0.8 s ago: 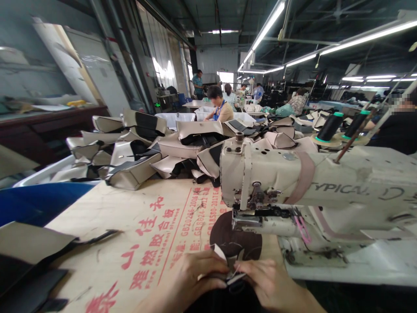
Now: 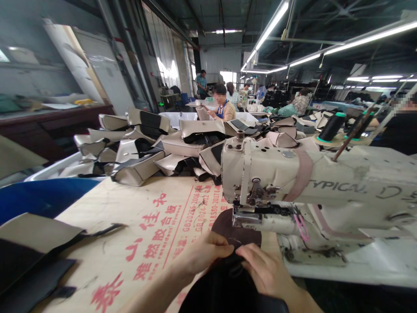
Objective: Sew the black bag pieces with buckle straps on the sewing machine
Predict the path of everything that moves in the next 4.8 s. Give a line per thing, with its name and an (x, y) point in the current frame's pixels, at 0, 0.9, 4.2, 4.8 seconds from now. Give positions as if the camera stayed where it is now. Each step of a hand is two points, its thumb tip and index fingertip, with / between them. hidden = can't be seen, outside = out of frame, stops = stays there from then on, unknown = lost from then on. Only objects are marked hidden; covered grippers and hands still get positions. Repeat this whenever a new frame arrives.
beige and black bag with buckle strap: (227, 289) (238, 289) (186, 250) (186, 254)
left hand: (237, 247)/(225, 260) (221, 265)/(234, 263) (230, 210)/(225, 210) (229, 210)/(224, 210)
right hand: (248, 265)/(237, 255) (245, 257)/(236, 252) (236, 219)/(231, 228) (235, 219)/(232, 230)

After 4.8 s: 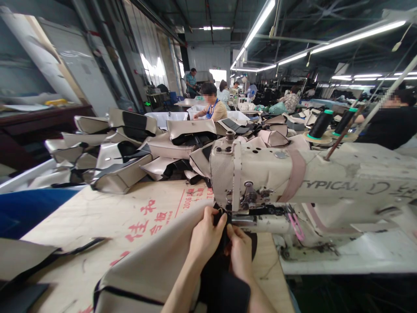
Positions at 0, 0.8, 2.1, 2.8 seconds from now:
left hand: (223, 216)/(217, 216) (223, 213)/(217, 213) (225, 214)/(218, 215) (223, 208)/(218, 206)
right hand: (229, 225)/(226, 237) (230, 220)/(223, 234) (365, 243)/(372, 224) (359, 242)/(369, 223)

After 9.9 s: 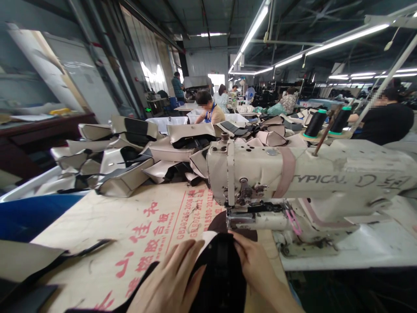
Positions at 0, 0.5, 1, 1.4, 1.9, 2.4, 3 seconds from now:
beige and black bag with buckle strap: (212, 278) (211, 278) (212, 276) (203, 284) (198, 288) (203, 287) (197, 293)
right hand: (237, 246)/(227, 233) (234, 255)/(225, 248) (235, 256)/(232, 259) (231, 253)/(223, 248) (230, 247)/(224, 248) stops

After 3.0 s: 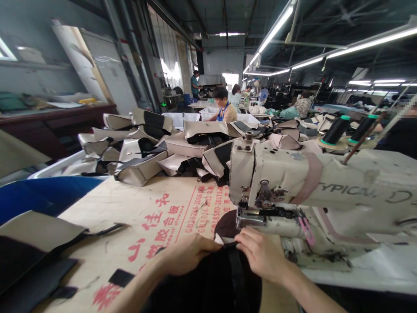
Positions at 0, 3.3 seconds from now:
beige and black bag with buckle strap: (208, 283) (182, 231)
left hand: (214, 253)/(227, 258) (229, 205)/(232, 220)
right hand: (241, 243)/(235, 245) (239, 216)/(233, 219)

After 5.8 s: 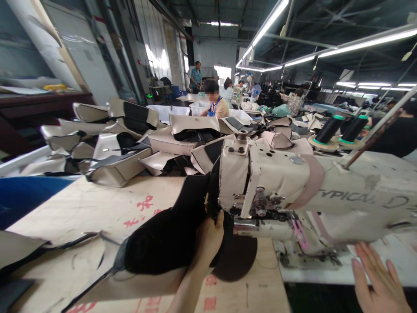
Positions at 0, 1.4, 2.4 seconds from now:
beige and black bag with buckle strap: (160, 248) (163, 241) (164, 234)
right hand: (354, 271)/(359, 250) (234, 217)/(228, 233) (232, 223)/(230, 241)

